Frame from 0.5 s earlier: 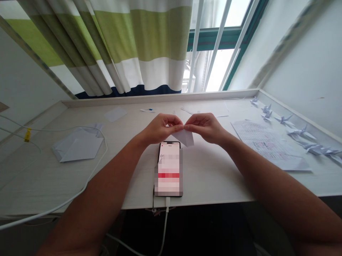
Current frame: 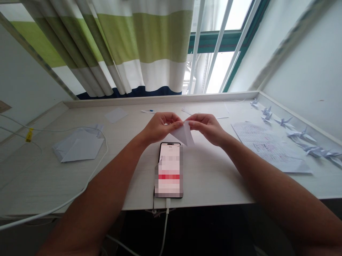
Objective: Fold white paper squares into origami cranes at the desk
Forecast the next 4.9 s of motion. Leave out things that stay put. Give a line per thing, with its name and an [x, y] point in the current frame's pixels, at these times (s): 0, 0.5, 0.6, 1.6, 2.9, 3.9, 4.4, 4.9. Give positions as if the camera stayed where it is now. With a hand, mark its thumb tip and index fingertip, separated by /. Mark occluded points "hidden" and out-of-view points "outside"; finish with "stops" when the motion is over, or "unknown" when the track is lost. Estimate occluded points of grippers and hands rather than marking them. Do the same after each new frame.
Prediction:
white paper square: [181, 133] [180, 125] [180, 127] [178, 118] [180, 111] [175, 108] stops
narrow white paper strip: [189, 135] [191, 128] [191, 130] [192, 124] [194, 115] [191, 113] [193, 110] [193, 110]
left hand: [186, 123]/[181, 125] [179, 113]/[179, 117] [181, 115]/[178, 115] [188, 116]/[186, 118] [183, 112]/[187, 118] [186, 112]/[185, 115] [185, 113]/[187, 120] [188, 115]/[188, 119]
right hand: [186, 123]/[185, 124] [187, 120]/[189, 125] [186, 122]/[189, 125] [187, 119]/[188, 123] [190, 117]/[190, 119] [189, 114]/[187, 119] stops

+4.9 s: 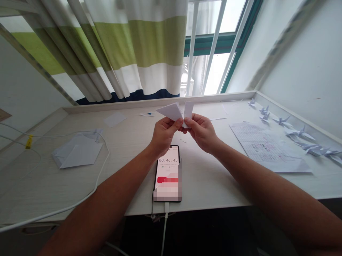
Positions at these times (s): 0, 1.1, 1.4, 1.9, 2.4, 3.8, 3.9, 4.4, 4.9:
white paper square: [172, 112] [171, 108] [171, 108] [172, 108] [178, 110] [189, 118] [189, 117] [182, 116] [182, 117]
narrow white paper strip: [188, 113] [186, 113] [186, 114] [206, 109] hidden hidden hidden hidden hidden
left hand: [184, 118]/[184, 122] [183, 117]/[180, 124] [184, 116]/[179, 123] [182, 120]/[181, 123] [186, 121]/[182, 122] [190, 126]/[190, 120] [189, 124]/[189, 120] [178, 115]/[175, 118] [172, 116]/[173, 114]
right hand: [184, 118]/[181, 122] [182, 118]/[184, 123] [183, 118]/[185, 122] [208, 104]/[207, 115] [197, 107]/[196, 117] [187, 120]/[192, 127] [188, 120]/[193, 127] [189, 112]/[193, 119] [192, 114]/[189, 112]

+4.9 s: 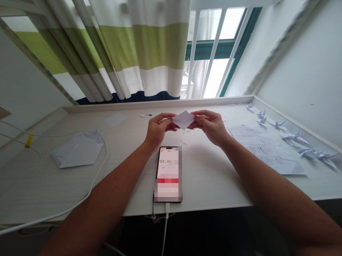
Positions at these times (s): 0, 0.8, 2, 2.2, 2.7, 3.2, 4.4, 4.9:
white paper square: [184, 119] [188, 133] [184, 125] [183, 124] [184, 125] [184, 127] [184, 132] [185, 134]
left hand: [174, 118]/[175, 116] [187, 126]/[185, 128] [179, 118]/[177, 119] [178, 117]/[176, 118] [178, 117]/[176, 120] [180, 121]/[179, 124] [186, 123]/[184, 126] [186, 124]/[183, 128]
right hand: [194, 116]/[191, 114] [186, 129]/[186, 128] [190, 122]/[191, 121] [190, 122]/[191, 121] [191, 121]/[192, 121] [190, 121]/[192, 123] [185, 127]/[186, 128] [186, 127]/[187, 129]

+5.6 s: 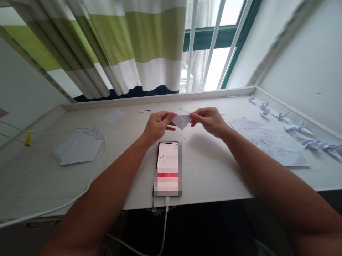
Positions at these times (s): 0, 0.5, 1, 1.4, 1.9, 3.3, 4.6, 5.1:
white paper square: [182, 121] [182, 117] [182, 117] [179, 116] [181, 114] [182, 117] [180, 114] [180, 111]
left hand: [178, 111]/[178, 116] [186, 118]/[182, 119] [186, 120]/[183, 118] [184, 117]/[182, 117] [183, 116]/[182, 115] [176, 115]/[176, 113] [176, 110]/[166, 110] [179, 116]/[176, 109]
right hand: [189, 114]/[190, 119] [190, 110]/[191, 115] [188, 112]/[190, 114] [185, 121]/[182, 113] [190, 110]/[187, 114] [188, 113]/[189, 111] [187, 111]/[192, 110] [186, 113]/[184, 111]

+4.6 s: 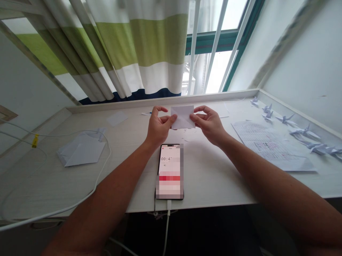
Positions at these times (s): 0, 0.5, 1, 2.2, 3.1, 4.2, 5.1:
white paper square: [182, 117] [182, 114] [184, 118] [184, 125] [186, 129] [185, 127] [182, 121]
left hand: [178, 113]/[168, 113] [181, 119]/[178, 112] [179, 117]/[178, 114] [184, 120]/[180, 121] [187, 123]/[184, 124] [186, 121]/[181, 123] [184, 119]/[182, 121]
right hand: [189, 115]/[194, 113] [188, 116]/[186, 114] [188, 116]/[187, 114] [186, 120]/[187, 123] [184, 124]/[185, 126] [186, 121]/[188, 127] [186, 121]/[183, 122]

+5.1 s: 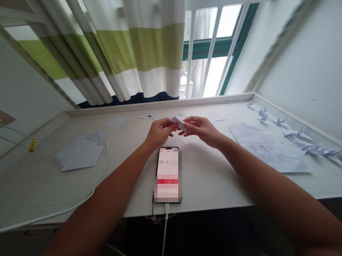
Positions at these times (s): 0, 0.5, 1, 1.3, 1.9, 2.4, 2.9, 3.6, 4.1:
white paper square: [180, 124] [180, 122] [181, 119] [182, 118] [180, 123] [180, 127] [182, 130] [181, 132] [181, 135]
left hand: [181, 122]/[179, 124] [179, 120]/[176, 126] [181, 122]/[172, 121] [180, 122]/[178, 118] [178, 123]/[176, 118] [179, 124]/[178, 124] [180, 125]/[178, 128] [182, 129]/[180, 128] [183, 130]/[181, 131]
right hand: [183, 124]/[181, 125] [184, 121]/[186, 118] [186, 121]/[190, 114] [188, 119]/[192, 110] [184, 122]/[184, 119] [182, 125]/[181, 125] [182, 124]/[182, 129] [183, 124]/[183, 131] [182, 129]/[183, 132]

